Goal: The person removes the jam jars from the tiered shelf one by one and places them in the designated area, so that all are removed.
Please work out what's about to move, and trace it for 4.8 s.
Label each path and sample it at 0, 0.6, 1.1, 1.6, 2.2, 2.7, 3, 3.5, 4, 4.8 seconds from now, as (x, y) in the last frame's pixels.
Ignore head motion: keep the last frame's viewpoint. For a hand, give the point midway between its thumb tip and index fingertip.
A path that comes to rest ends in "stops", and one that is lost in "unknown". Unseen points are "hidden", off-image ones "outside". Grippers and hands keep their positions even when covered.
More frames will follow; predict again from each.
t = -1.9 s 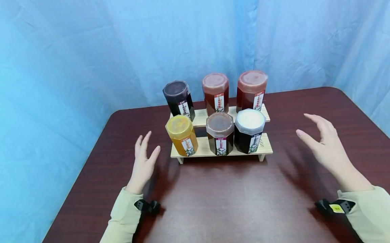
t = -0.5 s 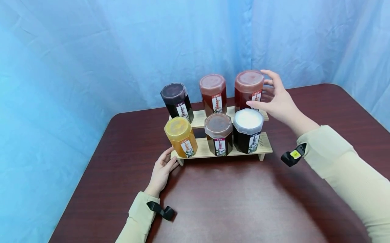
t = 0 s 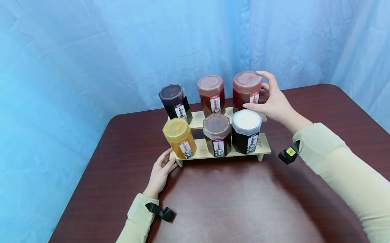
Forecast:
wide red jam jar: (247, 91) (247, 91) (251, 92) (274, 92) (299, 105) (313, 115) (324, 117) (341, 117) (348, 115) (350, 115)
right hand: (252, 89) (251, 89) (256, 88) (279, 86) (303, 100) (317, 108) (327, 111) (347, 110) (355, 108) (357, 109)

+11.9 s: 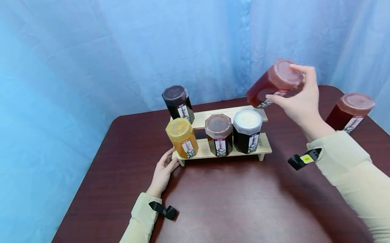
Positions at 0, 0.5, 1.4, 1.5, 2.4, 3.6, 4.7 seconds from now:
red jam jar: (274, 84) (295, 99) (307, 118) (308, 120) (310, 123) (313, 120) (317, 117)
right hand: (280, 81) (302, 96) (311, 114) (312, 114) (313, 116) (317, 115) (323, 112)

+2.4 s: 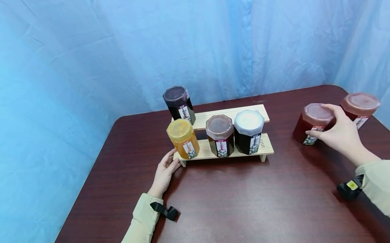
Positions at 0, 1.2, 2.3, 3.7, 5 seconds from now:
red jam jar: (313, 124) (315, 121) (320, 118) (324, 116) (324, 116)
right hand: (316, 117) (320, 116) (327, 113) (320, 125) (292, 109)

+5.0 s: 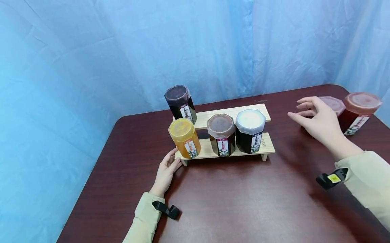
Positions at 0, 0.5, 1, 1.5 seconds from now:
right hand: (293, 108) (273, 90) (242, 89) (208, 91)

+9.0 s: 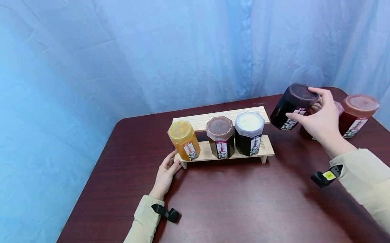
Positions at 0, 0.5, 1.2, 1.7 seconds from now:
dark purple jam jar: (294, 107) (290, 120) (288, 128) (289, 130)
right hand: (299, 100) (294, 114) (291, 122) (292, 125)

